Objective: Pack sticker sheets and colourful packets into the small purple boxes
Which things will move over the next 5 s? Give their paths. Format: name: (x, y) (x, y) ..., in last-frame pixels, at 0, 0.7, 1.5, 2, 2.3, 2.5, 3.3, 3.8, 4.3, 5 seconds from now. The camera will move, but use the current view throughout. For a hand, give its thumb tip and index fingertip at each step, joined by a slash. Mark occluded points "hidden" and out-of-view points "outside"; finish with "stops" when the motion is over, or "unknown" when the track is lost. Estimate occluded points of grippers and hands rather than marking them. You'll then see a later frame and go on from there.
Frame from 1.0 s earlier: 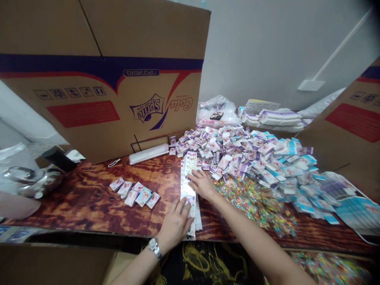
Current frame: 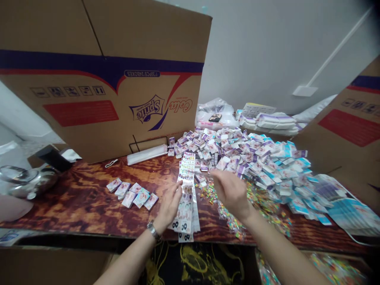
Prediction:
long sticker sheet: (186, 190) (196, 201) (195, 202) (195, 210) (197, 213) (197, 207) (231, 193) (218, 187) (208, 186) (197, 184)
small purple box: hidden hidden hidden hidden hidden hidden (212, 175) (197, 175) (184, 197) (184, 202)
left hand: (183, 188)/(186, 182) (198, 206)/(203, 209) (196, 200)/(200, 196) (192, 204)/(196, 198) (200, 216)/(201, 218) (195, 210)/(195, 218) (213, 180)/(213, 176) (197, 181)/(195, 173) (185, 203)/(184, 192) (188, 207)/(186, 195)
right hand: (216, 180)/(209, 174) (208, 188)/(202, 184) (201, 217)/(192, 212) (199, 213)/(196, 210) (203, 213)/(201, 217) (201, 210)/(201, 212) (237, 196)/(234, 196) (220, 190)/(215, 186) unknown

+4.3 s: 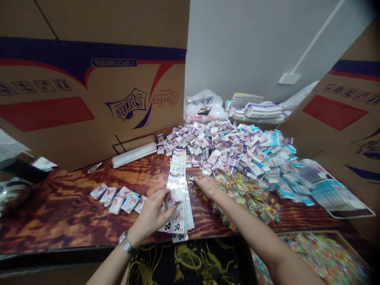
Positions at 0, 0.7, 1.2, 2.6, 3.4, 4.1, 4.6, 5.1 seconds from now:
long sticker sheet: (200, 181) (189, 181) (199, 169) (190, 195) (190, 197) (189, 199) (190, 201) hidden
small purple box: (173, 199) (173, 202) (175, 203) (181, 212) (184, 212) (186, 210) (187, 211) (190, 213)
colourful candy packet: hidden hidden (198, 174) (187, 202) (187, 206) hidden hidden hidden
long sticker sheet: hidden hidden hidden (180, 179) (201, 196) stops
left hand: (175, 205)/(173, 192) (177, 208)/(175, 195) (178, 208)/(176, 194) (183, 212)/(184, 195) (183, 215)/(187, 201) (185, 212)/(187, 197) (184, 212)/(188, 196) (186, 214)/(193, 198)

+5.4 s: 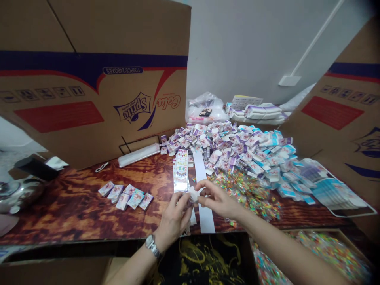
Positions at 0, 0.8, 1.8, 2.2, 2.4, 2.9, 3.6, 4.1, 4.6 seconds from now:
small purple box: (191, 199) (187, 202) (172, 197) (148, 196) (150, 204) stops
long sticker sheet: (203, 188) (203, 188) (203, 188) (203, 188) (202, 190) (207, 173) (187, 195) (176, 207) (179, 196)
left hand: (188, 208)/(192, 195) (186, 208)/(187, 192) (170, 202)/(170, 187) (154, 195)/(152, 183) (183, 197)/(184, 188) (200, 187)/(202, 188) (190, 192)/(196, 206) (186, 190)/(193, 193) (187, 193)/(196, 197)
right hand: (198, 201)/(195, 195) (192, 199)/(190, 195) (197, 197)/(193, 184) (204, 186)/(206, 176) (205, 186)/(204, 177) (202, 197)/(196, 182) (206, 184)/(206, 182) (201, 225)/(194, 222) (198, 206)/(190, 199)

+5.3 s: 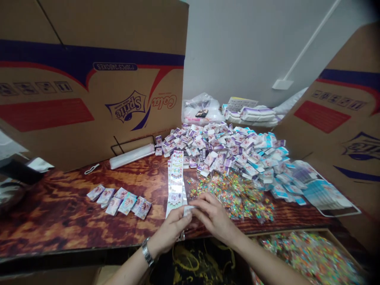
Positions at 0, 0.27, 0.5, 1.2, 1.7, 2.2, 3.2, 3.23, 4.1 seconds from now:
long sticker sheet: (188, 210) (201, 201) (218, 190) (251, 184) (231, 182) (190, 172) (196, 181) (198, 179) (194, 197)
small purple box: hidden hidden hidden (210, 168) (207, 170) (170, 184) (183, 200) (183, 201) (189, 216)
colourful candy packet: hidden hidden hidden hidden hidden hidden (196, 193) (197, 192) (189, 201)
left hand: (195, 214)/(201, 212) (199, 208)/(197, 211) (210, 197)/(205, 203) (212, 173)/(212, 168) (205, 173)/(206, 168) (177, 189)/(176, 183) (189, 209)/(192, 197) (189, 211)/(192, 199) (190, 226)/(194, 205)
right hand: (195, 209)/(191, 205) (203, 205)/(200, 208) (214, 197)/(211, 198) (242, 193)/(238, 191) (226, 188)/(222, 184) (194, 176)/(190, 174) (198, 187)/(194, 184) (200, 186)/(195, 182) (193, 199)/(191, 201)

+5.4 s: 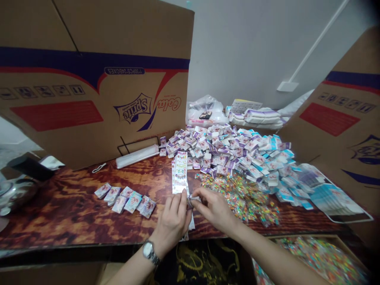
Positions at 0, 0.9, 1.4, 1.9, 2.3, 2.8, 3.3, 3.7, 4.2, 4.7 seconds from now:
small purple box: (188, 205) (189, 207) (191, 205) (190, 204) (189, 206) (186, 205) (156, 201) (153, 204) (150, 208) (150, 208)
long sticker sheet: hidden hidden hidden (180, 189) (180, 189) (180, 189) (180, 189) (179, 191) (178, 192) (174, 197)
left hand: (188, 208)/(188, 190) (187, 211)/(190, 196) (189, 213)/(194, 199) (187, 212)/(192, 199) (188, 212)/(190, 198) (186, 210)/(187, 194) (157, 205)/(156, 194) (171, 208)/(172, 196) (180, 216)/(182, 204) (168, 196)/(183, 199)
right hand: (193, 201)/(192, 199) (196, 202)/(190, 200) (198, 204)/(195, 202) (197, 206)/(192, 195) (193, 203)/(191, 200) (196, 213)/(188, 198) (188, 199)/(185, 185) (178, 193)/(179, 174) (179, 188)/(178, 176) (186, 190)/(179, 186)

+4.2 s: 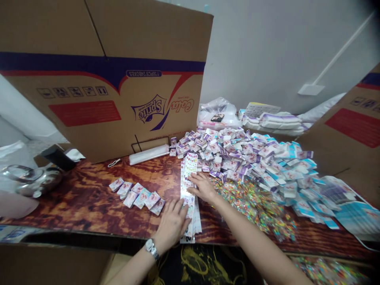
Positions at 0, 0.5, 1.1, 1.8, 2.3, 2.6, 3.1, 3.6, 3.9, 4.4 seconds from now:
long sticker sheet: (188, 193) (186, 198) (197, 209) (199, 211) (227, 205) (252, 194) (259, 182) (240, 198) (228, 212) (236, 194)
small purple box: hidden hidden hidden hidden hidden (220, 162) (221, 166) (197, 199) (209, 208) (215, 209)
left hand: (188, 217)/(190, 206) (178, 196)/(192, 200) (199, 211)/(202, 217) (194, 207)/(203, 210) (218, 215)/(221, 200) (225, 168)/(217, 161) (222, 172)/(220, 163) (201, 207)/(196, 194) (211, 219)/(208, 203) (217, 219)/(216, 202)
right hand: (188, 189)/(187, 178) (196, 192)/(189, 187) (206, 194)/(199, 188) (199, 215)/(196, 205) (221, 211)/(218, 214) (242, 204)/(237, 201) (250, 195)/(246, 188) (237, 202)/(233, 201) (232, 218)/(226, 216) (235, 198)/(229, 199)

